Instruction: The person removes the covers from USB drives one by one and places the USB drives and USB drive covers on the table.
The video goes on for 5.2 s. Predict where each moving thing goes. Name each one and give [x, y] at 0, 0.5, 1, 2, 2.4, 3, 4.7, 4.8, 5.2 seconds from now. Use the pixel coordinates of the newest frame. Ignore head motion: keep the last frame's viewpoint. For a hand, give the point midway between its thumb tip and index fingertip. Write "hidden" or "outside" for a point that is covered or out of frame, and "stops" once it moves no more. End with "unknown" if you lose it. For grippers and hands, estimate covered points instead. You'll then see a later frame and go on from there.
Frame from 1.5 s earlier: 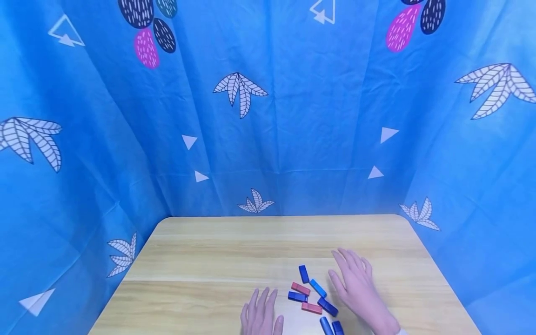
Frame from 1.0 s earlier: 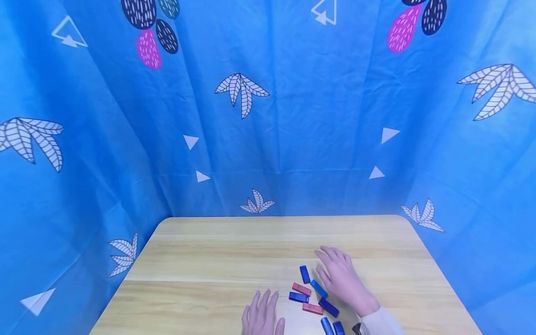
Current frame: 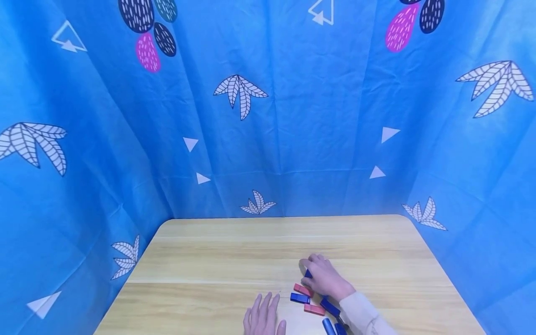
dark blue USB drive: [308, 274] [308, 274] [310, 266] [304, 250] [298, 258] [291, 270] hidden [323, 292] [336, 264]
dark blue USB cover: hidden hidden hidden [295, 254] [290, 263] [286, 271] hidden [241, 264] [257, 268]
left hand: [278, 310] [280, 310] [278, 303] [284, 276] [284, 268] [287, 269] unknown
right hand: [298, 273] [297, 277] [298, 267] [298, 250] [293, 257] [286, 270] [310, 309] [318, 301] [330, 265]

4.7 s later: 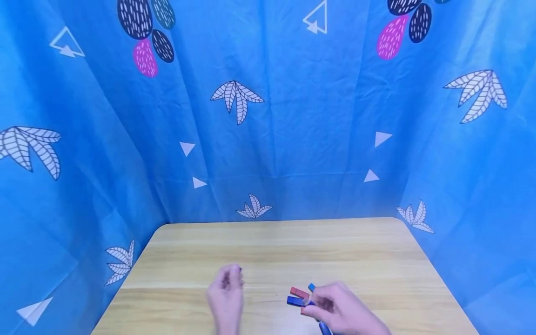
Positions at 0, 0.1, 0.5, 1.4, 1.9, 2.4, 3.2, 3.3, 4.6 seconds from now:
dark blue USB drive: hidden [319, 292] [332, 265] [348, 234] [352, 243] [353, 245] [353, 246] [353, 246] hidden
dark blue USB cover: hidden [238, 266] [254, 270] [255, 273] [254, 274] [256, 274] [259, 280] [261, 279] hidden
right hand: [306, 309] [314, 301] [326, 266] [347, 241] [352, 249] [353, 251] [353, 251] [354, 250] [345, 246]

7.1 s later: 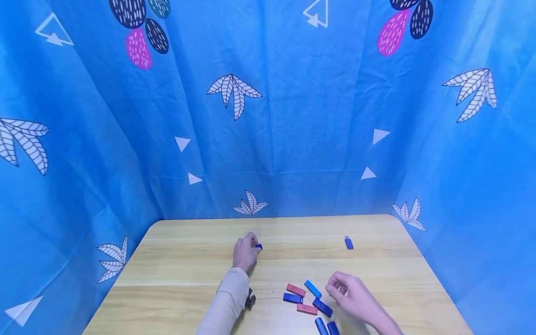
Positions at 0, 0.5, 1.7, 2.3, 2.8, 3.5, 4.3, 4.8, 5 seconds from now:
light blue USB drive: [314, 290] [314, 290] [314, 290] [314, 290] [313, 289] [311, 287] [310, 281] [307, 257] [306, 255]
light blue USB cover: [307, 284] [307, 284] [307, 284] [307, 284] [307, 283] [307, 283] [306, 277] [303, 251] [301, 248]
left hand: [255, 248] [254, 247] [252, 254] [252, 267] [257, 277] [261, 280] [264, 281] [267, 276] [269, 273]
right hand: [323, 291] [326, 294] [324, 285] [312, 277] [306, 283] [306, 289] [303, 283] [303, 260] [302, 258]

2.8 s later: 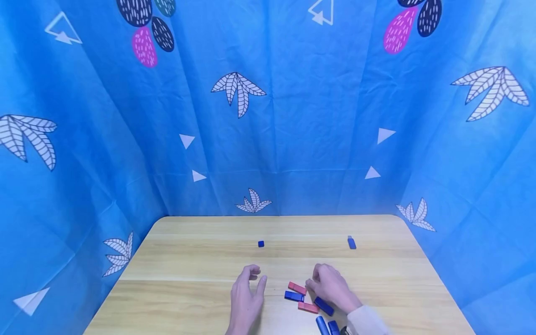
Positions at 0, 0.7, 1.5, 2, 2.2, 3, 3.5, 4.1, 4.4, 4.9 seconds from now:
light blue USB drive: [314, 288] [312, 286] [311, 279] [309, 256] [308, 254] [295, 266] [293, 273] [297, 282] stops
light blue USB cover: [309, 282] [309, 281] [308, 276] [305, 250] [303, 247] [289, 261] [286, 266] [290, 273] hidden hidden
left hand: [259, 274] [262, 278] [266, 278] [268, 274] [271, 271] [289, 262] [289, 269] [292, 277] stops
right hand: [308, 282] [308, 288] [305, 282] [305, 259] [304, 257] [292, 274] [289, 283] [295, 293] stops

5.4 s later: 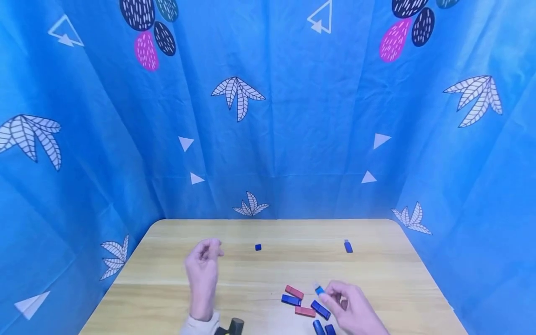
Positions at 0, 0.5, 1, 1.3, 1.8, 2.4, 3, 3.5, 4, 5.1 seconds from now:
light blue USB drive: [320, 291] [338, 254] [342, 252] [342, 256] [341, 259] [341, 260] [341, 255] [340, 250] stops
light blue USB cover: hidden hidden hidden hidden hidden [252, 263] [257, 267] [262, 271] [261, 272] [266, 260]
right hand: [317, 300] [336, 264] [342, 262] [341, 269] [342, 272] [339, 267] [336, 266] [336, 260] [337, 260] [332, 265]

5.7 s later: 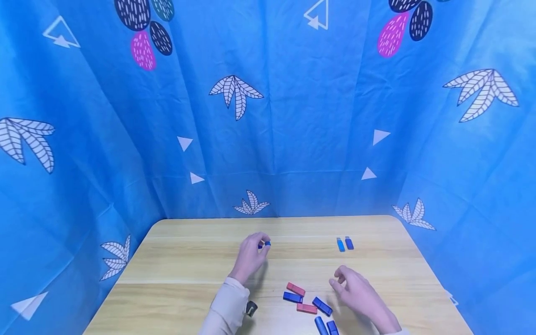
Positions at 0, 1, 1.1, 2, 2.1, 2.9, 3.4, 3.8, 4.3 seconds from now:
left hand: [266, 244] [264, 243] [264, 243] [259, 240] [257, 244] [252, 280] [256, 285] stops
right hand: [329, 280] [325, 303] [325, 304] [325, 301] [324, 300] [318, 299] [315, 305] stops

